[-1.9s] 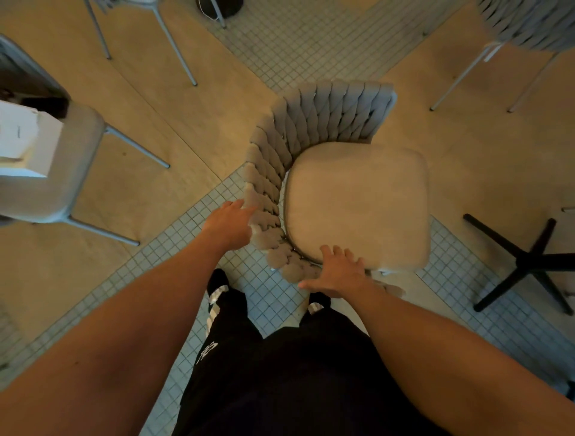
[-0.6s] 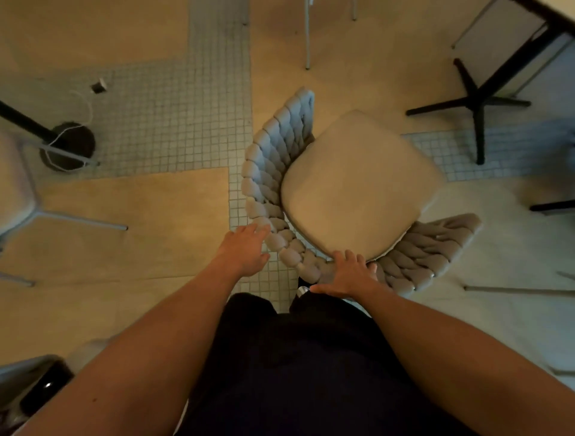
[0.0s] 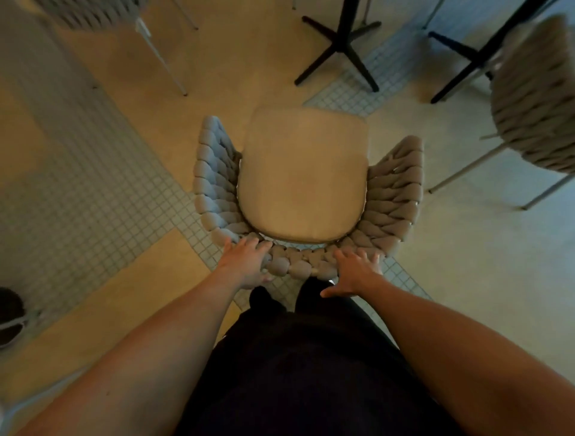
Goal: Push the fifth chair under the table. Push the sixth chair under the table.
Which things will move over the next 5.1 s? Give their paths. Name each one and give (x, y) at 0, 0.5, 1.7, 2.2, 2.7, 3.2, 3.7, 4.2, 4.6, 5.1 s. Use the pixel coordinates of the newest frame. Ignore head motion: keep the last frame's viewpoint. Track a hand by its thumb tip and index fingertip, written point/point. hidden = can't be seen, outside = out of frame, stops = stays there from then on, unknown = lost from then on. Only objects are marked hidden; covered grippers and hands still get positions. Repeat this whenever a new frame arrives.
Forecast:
grey woven-back chair: (304, 189) (302, 187) (340, 104) (351, 83) (354, 83) (354, 83) (351, 73) stops
left hand: (274, 276)/(270, 238) (259, 267)/(265, 259) (317, 146)/(320, 141) (336, 113)/(337, 111) (338, 119)/(342, 117) (339, 116)/(343, 113) (323, 77)/(316, 72) (226, 72)/(213, 66) (159, 65)/(140, 65) (117, 26)/(97, 29)
right hand: (321, 295)/(336, 255) (332, 271)/(333, 261) (383, 150)/(382, 145) (399, 123)/(396, 118) (405, 125)/(402, 125) (407, 123)/(399, 115) (356, 88)/(356, 79) (266, 73)/(270, 56) (203, 61)/(203, 41) (161, 21)/(161, 4)

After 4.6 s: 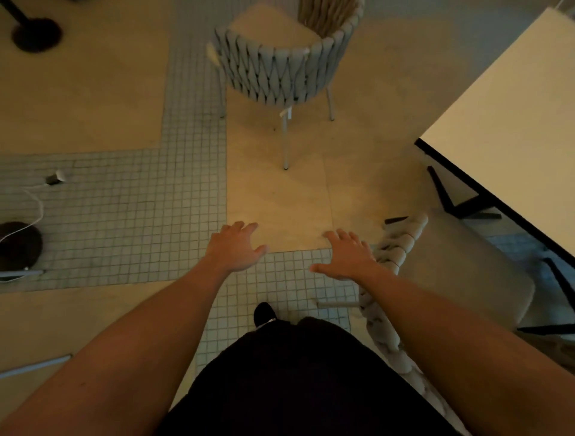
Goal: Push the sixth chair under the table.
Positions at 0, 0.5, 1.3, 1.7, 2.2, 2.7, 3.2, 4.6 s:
left hand: (268, 244)/(254, 221) (258, 182)/(242, 165) (257, 86)/(242, 75) (250, 41)/(233, 41) (248, 23)/(243, 47) (263, 51)/(248, 65) (242, 36)/(227, 41) (312, 58)/(299, 67)
right hand: (310, 265)/(324, 231) (299, 195)/(310, 169) (292, 99)/(302, 85) (284, 62)/(297, 51) (312, 43)/(315, 35) (333, 56)/(328, 51) (305, 62)/(313, 61) (354, 57)/(342, 55)

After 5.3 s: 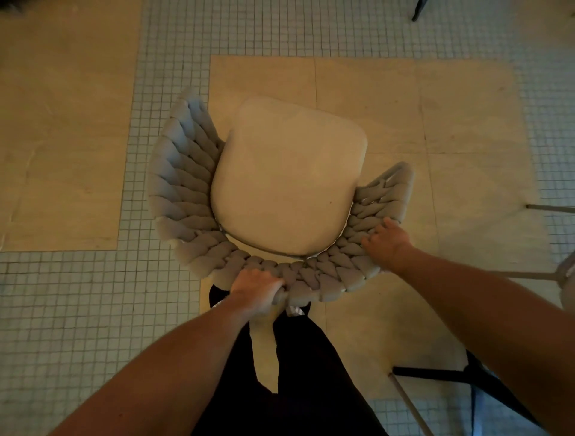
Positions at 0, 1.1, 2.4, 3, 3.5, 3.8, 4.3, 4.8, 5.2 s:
grey woven-back chair: (283, 191) (306, 187) (304, 186) (308, 188) (306, 185) stops
left hand: (269, 297)/(275, 291) (231, 272)/(237, 253) (242, 268)/(253, 264) (209, 212)/(225, 222) (204, 205)/(221, 201) (202, 213)/(222, 193) (182, 155)/(192, 135) (117, 76)/(142, 61) (142, 39)/(171, 28)
right hand: (378, 268)/(368, 238) (336, 297)/(337, 264) (307, 293)/(320, 282) (242, 267)/(262, 264) (236, 265)/(255, 257) (230, 259)/(256, 244) (178, 203)/(223, 184) (136, 124)/(191, 126) (160, 102)/(212, 117)

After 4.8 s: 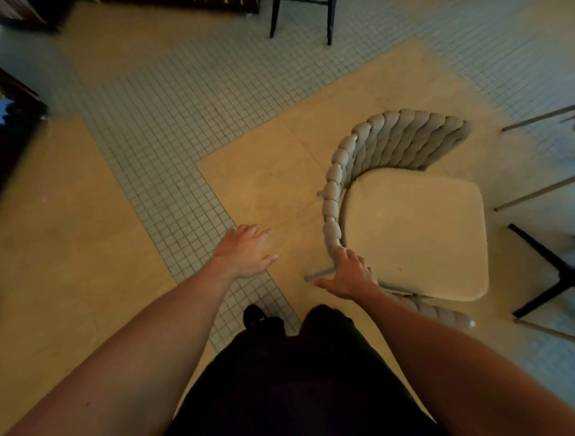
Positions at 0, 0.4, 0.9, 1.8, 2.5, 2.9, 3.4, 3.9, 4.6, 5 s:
grey woven-back chair: (395, 223) (395, 223) (395, 223) (395, 223) (414, 225) (449, 231) (515, 235) (546, 236) (544, 238) (524, 281)
left hand: (278, 253)/(270, 226) (272, 212)/(274, 186) (301, 180)/(315, 160) (319, 167)/(349, 172) (360, 166)/(358, 176) (401, 175)/(401, 184) (482, 179)/(480, 187) (518, 179)/(518, 188) (521, 182)/(525, 186) (519, 159)/(532, 159)
right hand: (311, 280)/(335, 250) (306, 249)/(341, 231) (314, 226)/(347, 224) (315, 221)/(336, 227) (351, 238)/(354, 235) (396, 246)/(397, 244) (485, 253)/(485, 247) (525, 252)/(522, 248) (504, 237)/(524, 248) (499, 204)/(526, 217)

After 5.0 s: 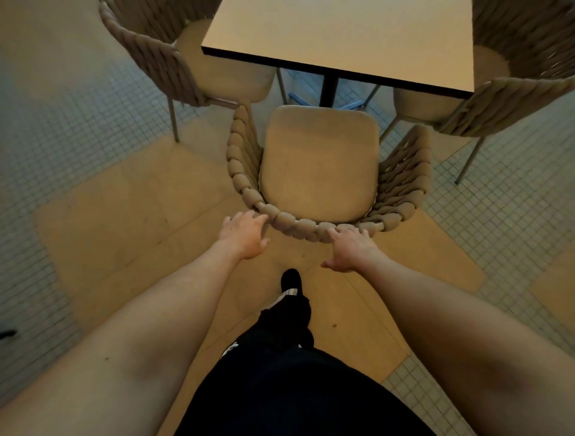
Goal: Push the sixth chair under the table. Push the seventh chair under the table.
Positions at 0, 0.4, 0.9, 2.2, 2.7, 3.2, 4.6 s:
left hand: (270, 237)/(266, 217) (223, 250)/(215, 225) (127, 231)/(117, 214) (22, 93)/(13, 87) (6, 38)/(4, 32) outside outside
right hand: (320, 264)/(328, 232) (277, 265)/(286, 231) (172, 233)/(186, 199) (74, 99)/(91, 82) (50, 47)/(74, 37) (34, 4)/outside outside

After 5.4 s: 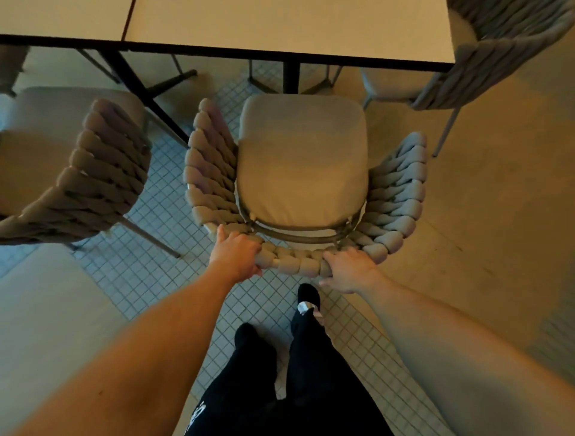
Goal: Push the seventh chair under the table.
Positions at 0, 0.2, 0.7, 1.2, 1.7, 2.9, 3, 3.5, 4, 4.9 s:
grey woven-back chair: (302, 178) (301, 188) (298, 181) (296, 167) (294, 167) (295, 151) stops
left hand: (263, 271)/(258, 251) (262, 290)/(254, 274) (260, 274)/(253, 258) (260, 250)/(255, 237) (249, 250)/(250, 231) (224, 253)/(202, 232) (211, 260)/(187, 240) (122, 306)/(89, 293) (11, 349)/outside outside
right hand: (318, 282)/(328, 262) (320, 302)/(329, 282) (318, 284)/(326, 266) (316, 260)/(323, 243) (307, 263)/(315, 244) (270, 253)/(267, 214) (257, 257)/(252, 217) (170, 294)/(162, 246) (59, 330)/(59, 278) outside

